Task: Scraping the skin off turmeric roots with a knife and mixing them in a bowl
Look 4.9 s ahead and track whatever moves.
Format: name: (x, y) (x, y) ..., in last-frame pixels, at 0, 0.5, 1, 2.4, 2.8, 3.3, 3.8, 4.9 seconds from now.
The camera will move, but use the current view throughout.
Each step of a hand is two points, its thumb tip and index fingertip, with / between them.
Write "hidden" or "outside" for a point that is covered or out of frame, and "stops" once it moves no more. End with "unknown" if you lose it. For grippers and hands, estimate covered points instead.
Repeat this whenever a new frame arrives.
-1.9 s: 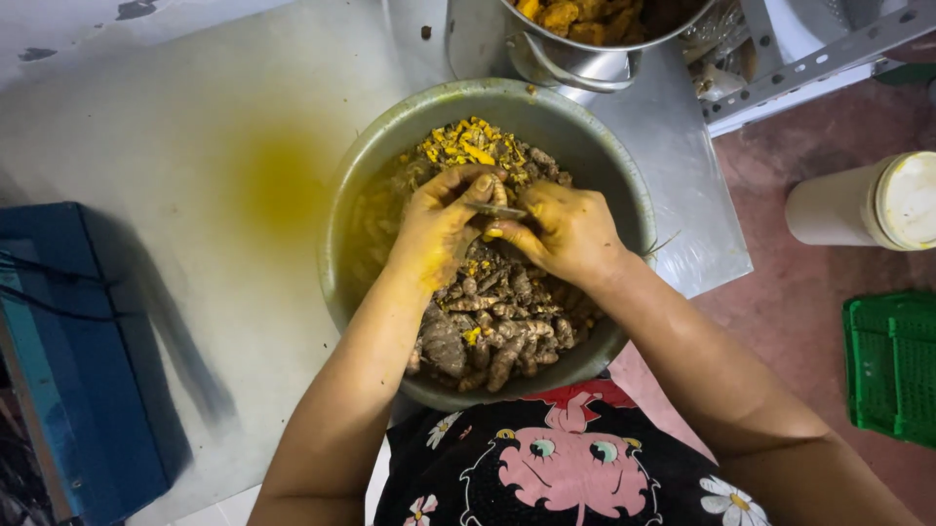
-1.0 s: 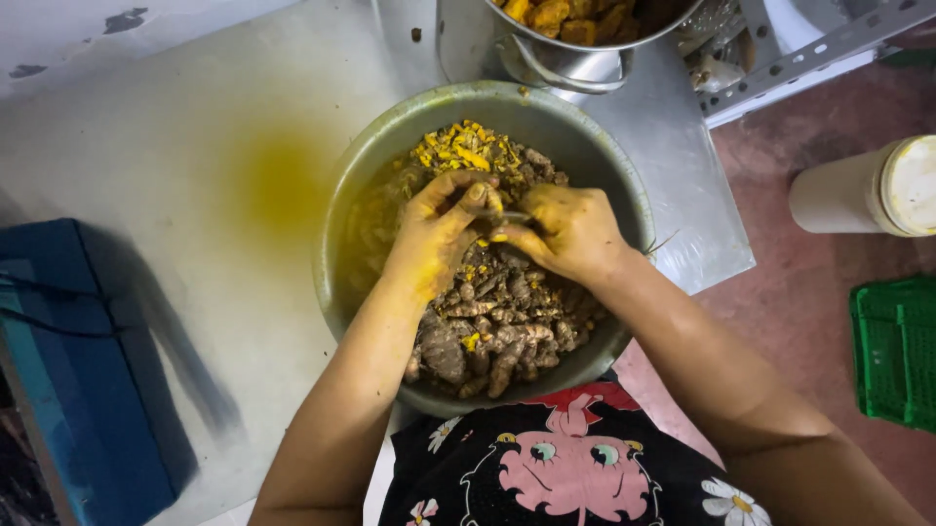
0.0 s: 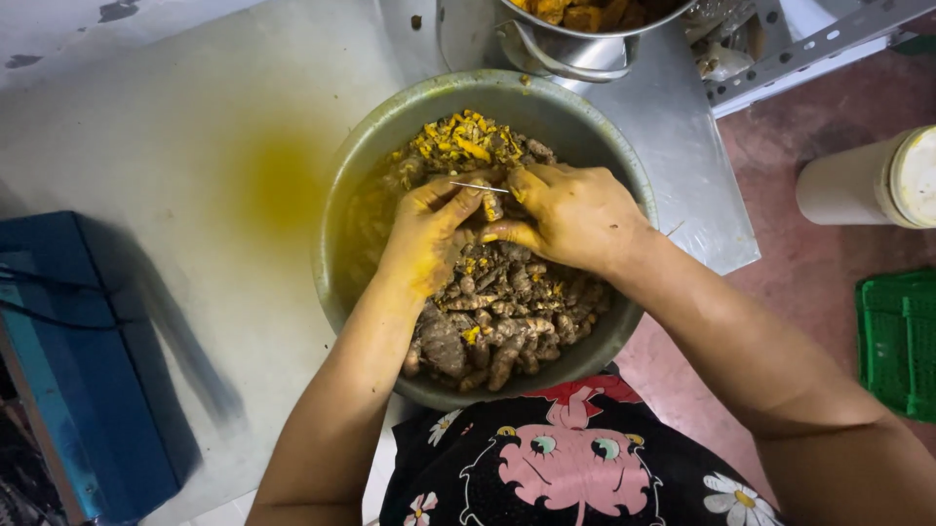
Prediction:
small paring knife: (491, 188) (506, 202) (495, 224) (503, 232) (498, 228) (504, 233) (508, 199) (515, 211)
slender turmeric root: (490, 203) (490, 203) (492, 202) (499, 210) (497, 208) (500, 207) (496, 217) (501, 223)
left hand: (480, 183)/(483, 182) (478, 181)/(485, 179) (485, 178)/(493, 176) (493, 189)/(495, 181) (492, 185)/(495, 179) (496, 186)/(500, 177) (494, 196)/(497, 181) (500, 203)/(503, 190)
right hand: (485, 236)/(521, 190) (490, 232)/(527, 206) (490, 236)/(521, 220) (498, 242)/(526, 227) (494, 239)/(522, 222) (497, 242)/(522, 228) (493, 242)/(525, 197) (493, 250)/(528, 212)

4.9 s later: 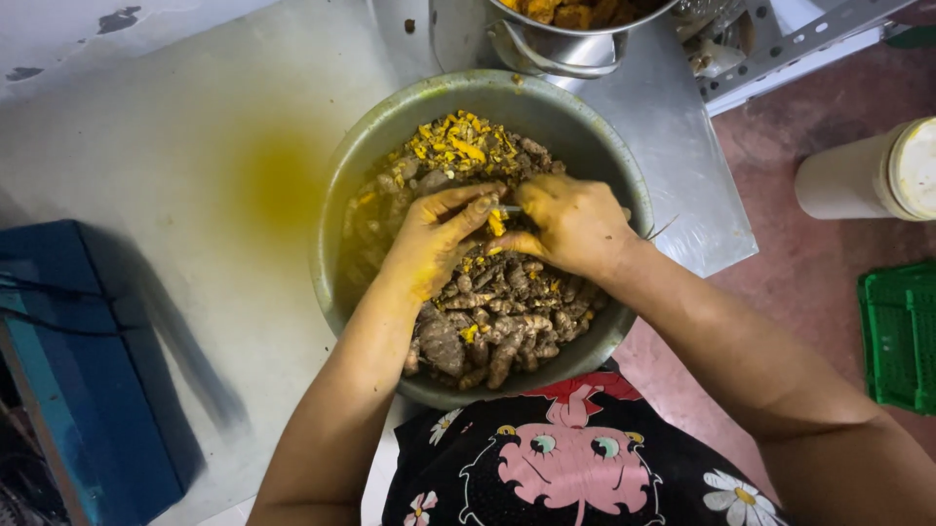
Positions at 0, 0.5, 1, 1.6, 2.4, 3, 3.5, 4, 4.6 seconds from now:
small paring knife: (510, 207) (515, 219) (503, 236) (511, 213) (503, 233) (500, 224) (485, 269) (478, 269) (480, 263)
slender turmeric root: (496, 219) (497, 215) (500, 215) (499, 218) (502, 214) (493, 206) (487, 247) stops
left hand: (494, 199)/(498, 187) (496, 200)/(501, 184) (497, 200)/(505, 192) (500, 203)/(501, 187) (501, 198)/(505, 189) (487, 208)/(484, 189) (484, 232)/(480, 220) (481, 230)/(474, 217) (477, 235)/(471, 223)
right hand: (489, 246)/(523, 209) (496, 253)/(527, 217) (495, 250)/(526, 233) (494, 243)/(524, 204) (500, 246)/(522, 230) (507, 248)/(525, 223) (497, 285)/(493, 225) (490, 280)/(487, 216) (489, 274)/(482, 225)

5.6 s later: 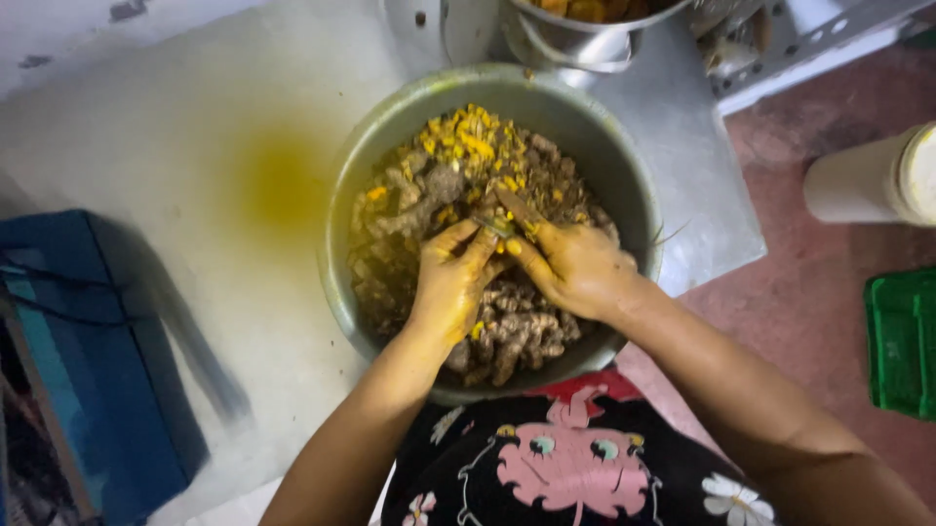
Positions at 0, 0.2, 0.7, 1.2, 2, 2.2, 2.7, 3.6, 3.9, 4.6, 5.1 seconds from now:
small paring knife: (499, 229) (501, 217) (496, 186) (490, 211) (499, 193) (503, 195) (514, 211) (507, 180) (495, 202) (507, 188) (502, 215)
slender turmeric root: (499, 244) (502, 229) (498, 211) (490, 220) (500, 216) (498, 217) (504, 219) (500, 210) (488, 216) (501, 211) (501, 199)
left hand: (500, 226)/(498, 216) (509, 204)/(502, 187) (501, 199)/(496, 186) (499, 200)/(494, 180) (501, 200)/(498, 191) (502, 200)/(500, 193) (504, 201)/(495, 186) (502, 201)/(498, 192) (488, 192)/(486, 183) (496, 198)/(495, 195) (503, 195)/(502, 183)
right hand: (503, 251)/(524, 248) (513, 235)/(515, 196) (498, 212)/(515, 219) (493, 234)/(516, 228) (501, 209)/(517, 220) (509, 217)/(523, 223) (517, 233)/(509, 175) (497, 201)/(512, 217) (499, 221)/(526, 224) (516, 217)/(512, 207) (502, 238)/(526, 225)

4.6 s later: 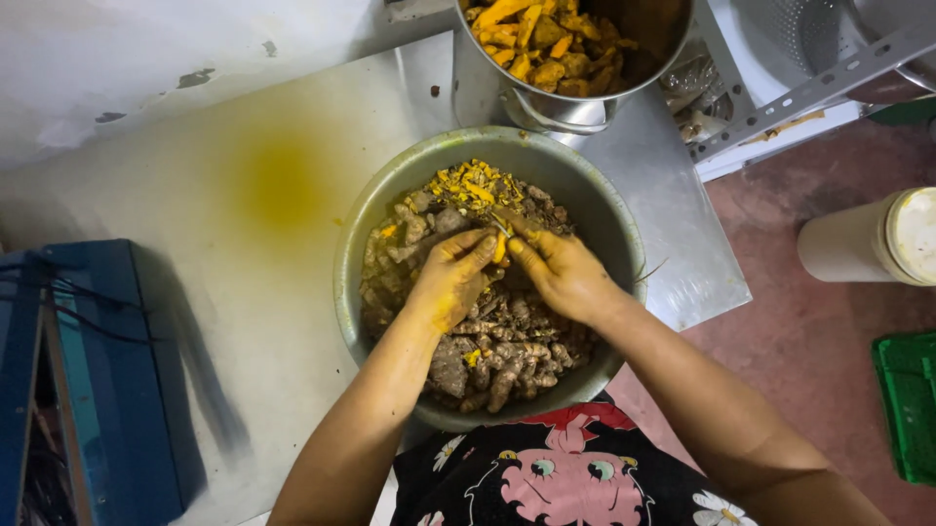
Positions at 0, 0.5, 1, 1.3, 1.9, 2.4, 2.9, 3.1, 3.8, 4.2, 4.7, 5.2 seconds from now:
small paring knife: (503, 226) (498, 250) (497, 242) (493, 244) (493, 233) (574, 302) (574, 290) (572, 288) (566, 286) (565, 284) (601, 263) (550, 253)
slender turmeric root: (499, 248) (498, 237) (498, 231) (499, 235) (494, 249) (506, 242) (554, 50) hidden hidden hidden hidden hidden
left hand: (494, 237)/(494, 235) (499, 233)/(499, 224) (493, 233)/(491, 224) (502, 243)/(498, 232) (494, 243)/(490, 237) (502, 240)/(505, 226) (564, 88)/(538, 56) (620, 104)/(566, 6) (488, 274)/(466, 210) (475, 261)/(484, 228) (327, 221)/(402, 166) (485, 258)/(476, 226)
right hand: (510, 251)/(508, 244) (497, 269)/(520, 260) (484, 258)/(514, 270) (499, 262)/(526, 272) (505, 253)/(500, 223) (527, 235)/(513, 237) (531, 218)/(552, 263) (532, 220)/(547, 262) (525, 228)/(516, 239) (528, 231)/(520, 240) (603, 184)/(555, 148) (538, 199)/(509, 203)

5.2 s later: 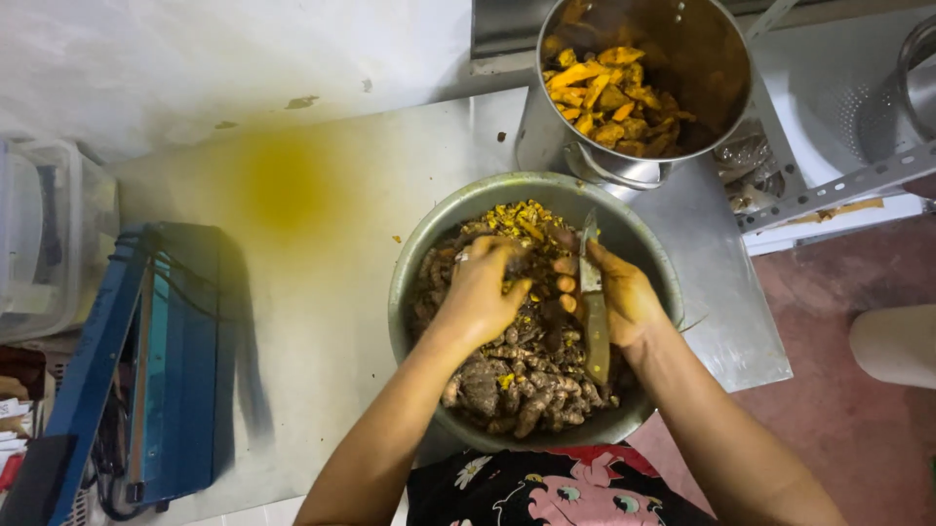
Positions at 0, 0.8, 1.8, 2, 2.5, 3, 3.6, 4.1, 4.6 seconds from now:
small paring knife: (592, 295) (586, 281) (577, 284) (576, 282) (568, 234) (568, 255) (609, 326) (599, 278) (592, 274)
knobby brown turmeric chunk: (515, 263) (518, 228) (501, 253) (501, 252) (521, 259) hidden hidden hidden hidden
left hand: (533, 290)/(527, 259) (519, 230)/(506, 208) (498, 219)/(500, 215) (497, 224)/(501, 213) (517, 231)/(530, 219) (511, 251)/(507, 223) (551, 277)/(533, 249) (533, 293)/(530, 269) (542, 306)/(540, 267)
right hand: (588, 244)/(560, 244) (598, 223)/(556, 223) (587, 232)/(555, 241) (586, 232)/(552, 239) (561, 244)/(556, 244) (563, 274)/(567, 258) (575, 278)/(570, 260) (597, 243)/(561, 211) (593, 240)/(564, 219)

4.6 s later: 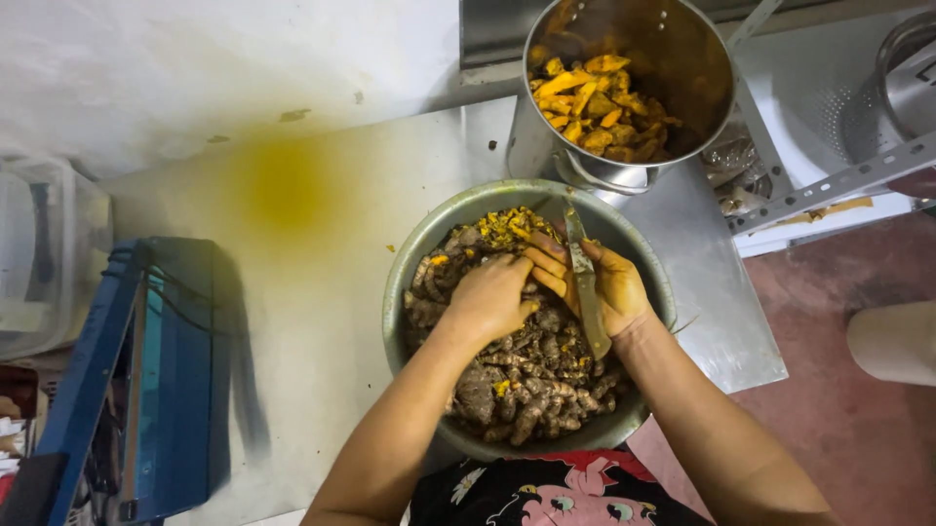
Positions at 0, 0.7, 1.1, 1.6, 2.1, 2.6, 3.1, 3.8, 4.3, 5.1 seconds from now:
small paring knife: (585, 278) (584, 281) (579, 280) (545, 254) (521, 242) (517, 253) (524, 264) (524, 248) (516, 269) (517, 279)
brown finger-shaped turmeric root: hidden (499, 250) (500, 248) (496, 262) (500, 254) (500, 257) (502, 259) (505, 253) (507, 256) (517, 261)
left hand: (536, 311)/(533, 272) (516, 271)/(492, 258) (514, 209)/(517, 212) (512, 224)/(517, 217) (470, 193)/(528, 209) (467, 201)/(523, 221) (460, 212)/(518, 217) (470, 193)/(539, 208) (466, 211)/(519, 227) (482, 193)/(538, 222)
right hand: (584, 244)/(555, 224) (584, 241)/(564, 234) (598, 229)/(556, 243) (538, 272)/(547, 248) (522, 268)/(536, 244) (522, 275)/(536, 255) (535, 292)/(545, 275) (529, 269)/(543, 263) (529, 287)/(535, 262) (520, 293)/(535, 291)

